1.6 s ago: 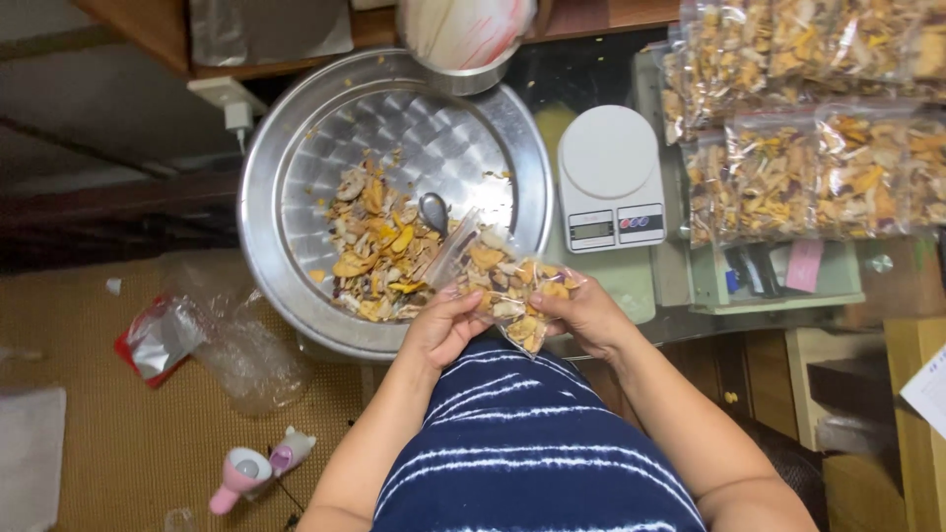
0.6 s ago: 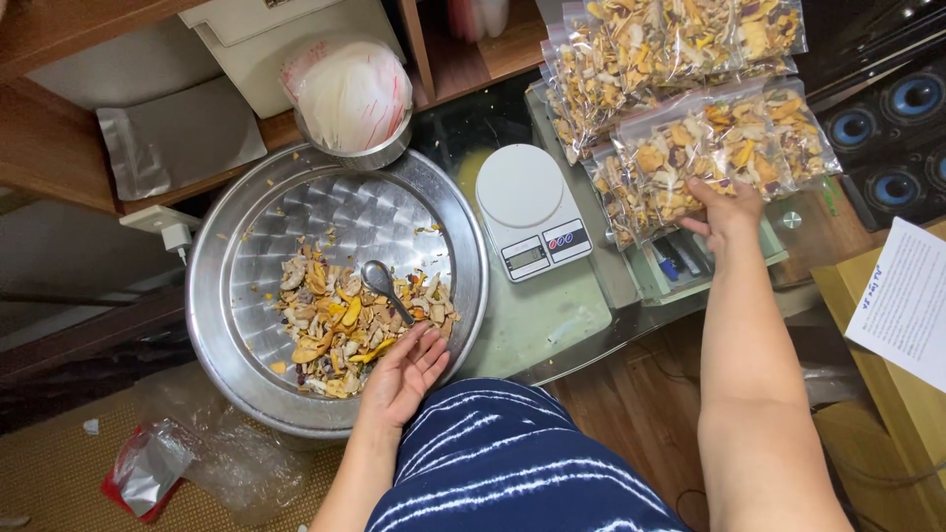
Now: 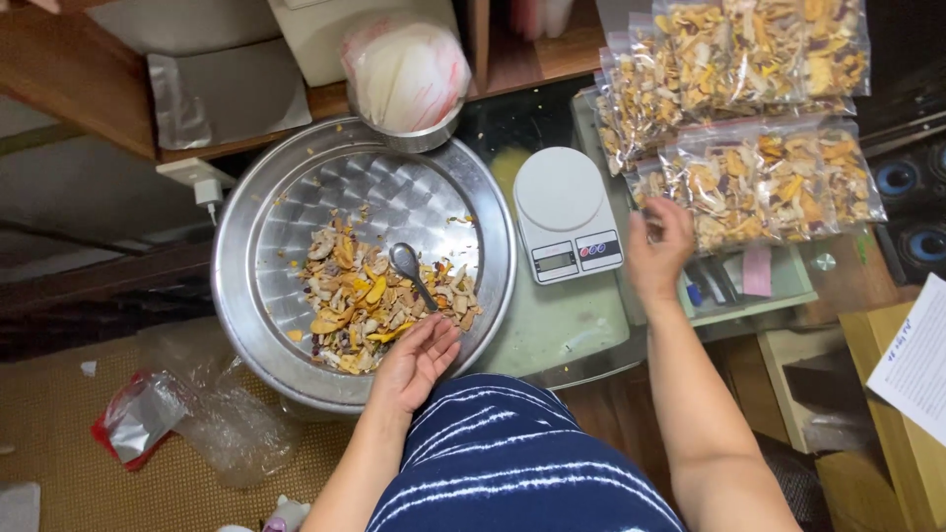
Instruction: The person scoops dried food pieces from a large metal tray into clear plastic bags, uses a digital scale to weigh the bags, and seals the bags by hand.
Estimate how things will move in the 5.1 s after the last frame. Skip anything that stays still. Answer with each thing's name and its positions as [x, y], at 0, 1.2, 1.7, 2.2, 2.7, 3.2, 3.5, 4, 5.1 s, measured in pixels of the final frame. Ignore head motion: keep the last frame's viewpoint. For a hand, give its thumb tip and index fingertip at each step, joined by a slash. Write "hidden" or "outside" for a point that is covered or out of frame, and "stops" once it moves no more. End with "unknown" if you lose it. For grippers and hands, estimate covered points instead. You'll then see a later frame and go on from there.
clear zip bag with red seal line: hidden hidden hidden hidden hidden hidden hidden [427, 91] [384, 313]
left hand: [428, 325]/[436, 316] [366, 368]/[380, 356] [365, 368]/[378, 356] [364, 369]/[378, 358] [366, 369]/[379, 359] [364, 369]/[379, 359] [364, 372]/[379, 361] [369, 369]/[384, 359] [365, 347]/[352, 324]
right hand: [631, 213]/[642, 201] [446, 120]/[448, 116] [444, 122]/[443, 118] [444, 92]/[447, 84] [448, 94]/[449, 94] [436, 82]/[439, 81] [426, 76]/[434, 74] [436, 66]/[438, 74] [401, 269]/[401, 272]

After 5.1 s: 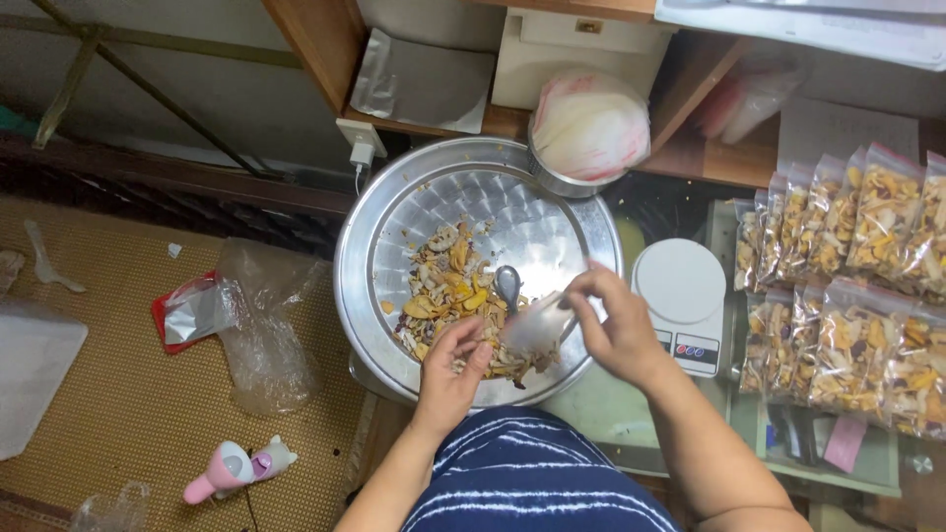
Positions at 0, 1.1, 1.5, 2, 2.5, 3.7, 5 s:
clear zip bag with red seal line: [535, 325] [476, 372] [475, 370] [460, 360] [452, 360] [463, 360] [470, 366]
metal spoon: [508, 290] [508, 290] [508, 290] [508, 290] [508, 290] [601, 279] [562, 337]
left hand: [491, 344]/[482, 318] [505, 394]/[493, 392] [495, 400]/[484, 363] [455, 382]/[480, 364] [444, 370]/[457, 351] [454, 374]/[466, 354] [458, 372]/[468, 352]
right hand: [568, 294]/[568, 297] [499, 366]/[495, 356] [502, 366]/[497, 355] [498, 386]/[492, 367] [519, 351]/[545, 328] [634, 275]/[639, 277] [586, 330]/[577, 331]

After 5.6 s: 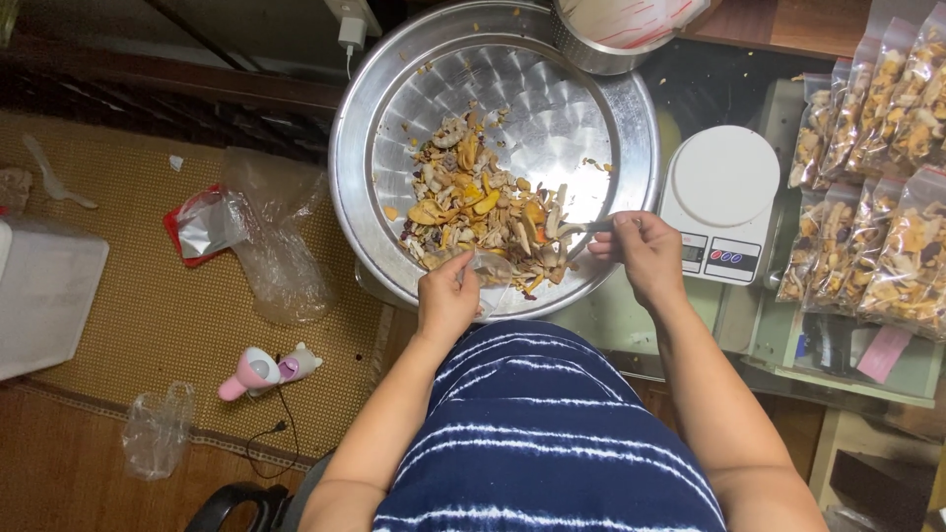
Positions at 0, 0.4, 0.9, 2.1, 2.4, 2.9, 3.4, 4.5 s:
clear zip bag with red seal line: [488, 275] [500, 276] [464, 275] [474, 270] [479, 271] [473, 276] stops
metal spoon: [569, 229] [518, 259] [530, 232] [564, 228] [559, 228] [514, 241] [597, 260] [541, 231]
left hand: [468, 273]/[474, 254] [477, 264]/[484, 242] [438, 265]/[446, 240] [453, 255]/[448, 225] [461, 250]/[456, 221] [462, 252]/[456, 219] [446, 257]/[442, 226] [449, 252]/[444, 223]
right hand: [626, 218]/[613, 219] [537, 274]/[537, 268] [609, 250]/[595, 247] [603, 220]/[593, 220] [601, 213]/[589, 214] [552, 250]/[542, 238] [627, 240]/[628, 245] [596, 216]/[584, 216]

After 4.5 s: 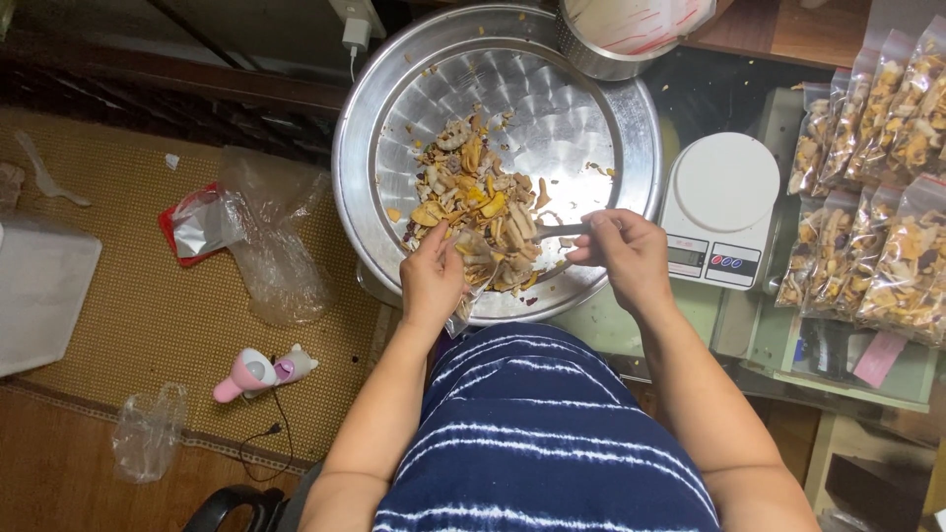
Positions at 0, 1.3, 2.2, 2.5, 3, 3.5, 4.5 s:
clear zip bag with red seal line: [470, 272] [433, 269] [469, 260] [473, 249] [448, 257] [449, 257] [456, 254]
metal spoon: [544, 232] [536, 224] [516, 237] [482, 256] [584, 206] [536, 255] [474, 246]
left hand: [450, 251]/[445, 222] [404, 253]/[398, 228] [448, 239]/[453, 219] [443, 238]/[448, 217] [416, 236]/[419, 218] [418, 240]/[422, 224] [428, 238]/[433, 218]
right hand: [598, 218]/[586, 218] [569, 221]/[559, 219] [539, 239]/[529, 233] [497, 270]/[487, 259] [617, 230]/[612, 217] [564, 253]/[557, 251] [498, 271]/[488, 258]

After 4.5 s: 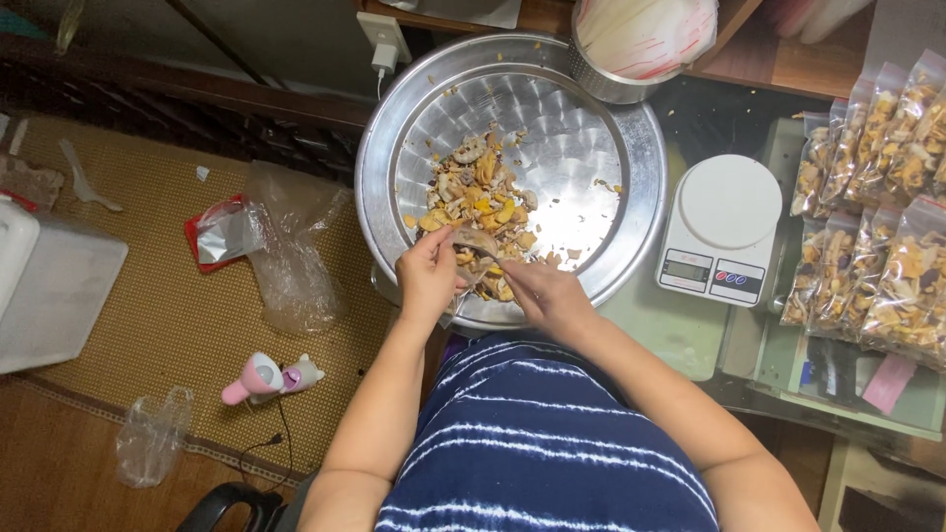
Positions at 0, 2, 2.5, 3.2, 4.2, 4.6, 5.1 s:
clear zip bag with red seal line: [470, 263] [445, 240] [457, 227] [479, 264] [575, 252] [587, 256] [599, 256]
metal spoon: [488, 256] [585, 241] [588, 214] [594, 246] [616, 223] [631, 209] [631, 209]
left hand: [444, 246]/[450, 229] [420, 215]/[419, 198] [435, 191]/[436, 179] [466, 234]/[482, 213] [543, 228]/[553, 226] [567, 205]/[570, 219] [585, 216]/[582, 221]
right hand: [510, 280]/[501, 267] [593, 251]/[574, 245] [598, 257]/[591, 241] [567, 278]/[573, 256] [601, 266]/[603, 269] [630, 263]/[643, 253] [644, 265]/[654, 262]

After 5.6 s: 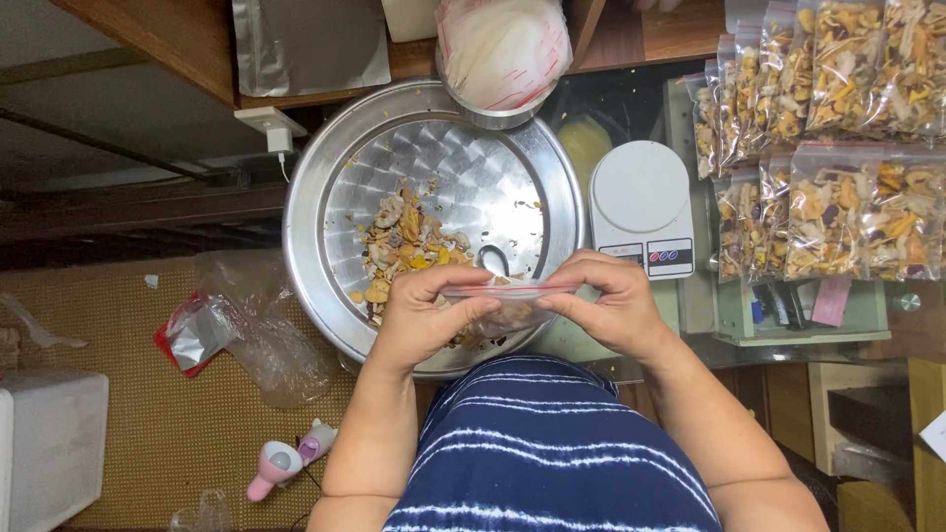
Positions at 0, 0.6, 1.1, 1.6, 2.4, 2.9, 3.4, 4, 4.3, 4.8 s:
clear zip bag with red seal line: [506, 309] [522, 304] [522, 304] [525, 304] [523, 301] [522, 305] [636, 167] [636, 182] [637, 179] [582, 278]
left hand: [495, 310]/[488, 279] [520, 304]/[524, 294] [518, 304]/[521, 289] [521, 303]/[525, 294] [509, 307]/[514, 303] [522, 314]/[524, 304] [484, 282]/[483, 259] [482, 283]/[482, 260] [488, 284]/[487, 263] [542, 318]/[526, 246]
right hand: [537, 303]/[543, 293] [538, 300]/[543, 292] [538, 300]/[543, 291] [538, 300]/[541, 293] [543, 298]/[545, 297] [546, 309]/[546, 309] [645, 191]/[642, 190] [658, 251]/[675, 233] [650, 234]/[652, 224] [621, 231]/[621, 227]

